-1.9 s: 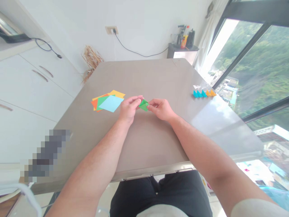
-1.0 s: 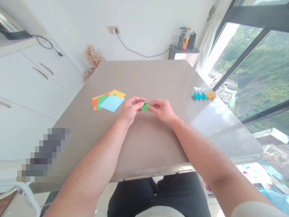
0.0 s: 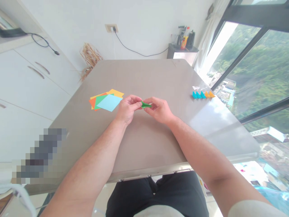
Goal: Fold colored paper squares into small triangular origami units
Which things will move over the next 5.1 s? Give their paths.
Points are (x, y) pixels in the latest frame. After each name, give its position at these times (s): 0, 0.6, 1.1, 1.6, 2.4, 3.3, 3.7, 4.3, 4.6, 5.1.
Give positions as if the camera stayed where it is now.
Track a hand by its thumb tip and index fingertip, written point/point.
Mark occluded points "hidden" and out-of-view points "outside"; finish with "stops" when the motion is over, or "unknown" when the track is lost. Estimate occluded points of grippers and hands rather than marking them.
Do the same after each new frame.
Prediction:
left hand: (144, 103)/(140, 101) (144, 103)/(143, 102) (146, 104)/(144, 100) (146, 104)/(144, 105) (147, 107)/(144, 110) (147, 102)/(146, 104) stops
right hand: (146, 109)/(143, 105) (147, 105)/(149, 104) (147, 104)/(149, 106) (150, 106)/(152, 109) (150, 107)/(153, 110) (148, 105)/(149, 107) (149, 105)/(146, 106) stops

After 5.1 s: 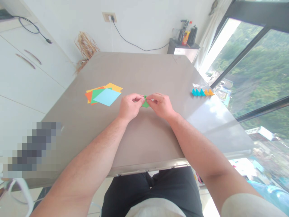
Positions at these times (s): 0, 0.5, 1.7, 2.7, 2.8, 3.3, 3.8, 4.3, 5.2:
folded green origami paper: (145, 102) (146, 102) (145, 104) (145, 105) (145, 105) (144, 103) (143, 100) (145, 103) (149, 109)
left hand: (145, 99)/(145, 100) (145, 99)/(144, 98) (145, 99)/(144, 98) (144, 100)/(143, 100) (144, 100)/(143, 100) (142, 97)/(141, 99) (141, 93)/(138, 96) (143, 97)/(141, 99) (147, 106)/(145, 108)
right hand: (149, 100)/(146, 102) (149, 100)/(150, 102) (149, 100)/(148, 101) (149, 101)/(147, 103) (149, 101)/(147, 103) (146, 101)/(147, 100) (146, 99)/(150, 102) (149, 100)/(152, 104) (151, 107)/(155, 109)

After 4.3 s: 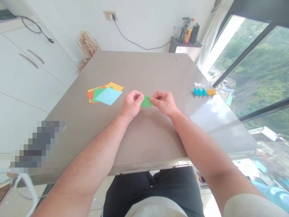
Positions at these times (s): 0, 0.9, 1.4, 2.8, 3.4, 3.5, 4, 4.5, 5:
folded green origami paper: (147, 102) (150, 108) (149, 104) (141, 90) (143, 90) (143, 90) (147, 93) (145, 96) (144, 95)
left hand: (144, 96)/(142, 98) (148, 105)/(146, 107) (145, 101)/(143, 104) (140, 93)/(139, 96) (139, 93)/(137, 97) (139, 93)/(137, 97) (144, 95)/(143, 99) stops
right hand: (150, 99)/(154, 103) (152, 106)/(156, 108) (151, 102)/(156, 105) (144, 99)/(144, 98) (144, 96)/(148, 101) (144, 96)/(148, 100) (147, 95)/(151, 101) (145, 100)/(151, 105) (144, 98)/(149, 101)

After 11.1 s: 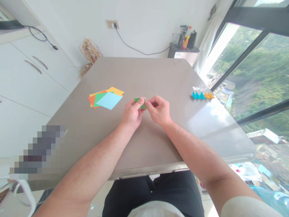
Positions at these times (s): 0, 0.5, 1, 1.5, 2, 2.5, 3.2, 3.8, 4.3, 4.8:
folded green origami paper: (141, 103) (141, 105) (147, 101) (145, 101) (145, 102) (146, 100) (149, 102) (148, 99) stops
left hand: (145, 98)/(143, 101) (143, 99)/(142, 102) (150, 103)/(148, 105) (148, 101)/(144, 103) (144, 100)/(141, 97) (146, 103)/(144, 98) (147, 103)/(147, 99) (144, 101)/(144, 96) stops
right hand: (145, 102)/(147, 106) (145, 103)/(147, 106) (151, 98)/(152, 101) (150, 101)/(152, 103) (149, 104)/(152, 107) (150, 102)/(148, 98) (150, 102)/(155, 100) (154, 103)/(150, 97) stops

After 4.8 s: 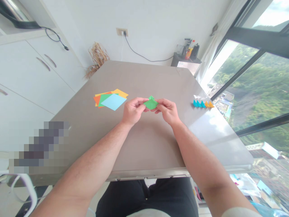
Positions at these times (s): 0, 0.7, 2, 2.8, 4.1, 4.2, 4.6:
left hand: (147, 105)/(148, 101) (145, 105)/(147, 103) (150, 105)/(146, 101) (153, 107)/(148, 109) (153, 106)/(149, 107) (151, 105)/(148, 106) (151, 104)/(148, 106)
right hand: (158, 106)/(152, 103) (157, 107)/(152, 104) (152, 104)/(153, 106) (152, 105)/(154, 108) stops

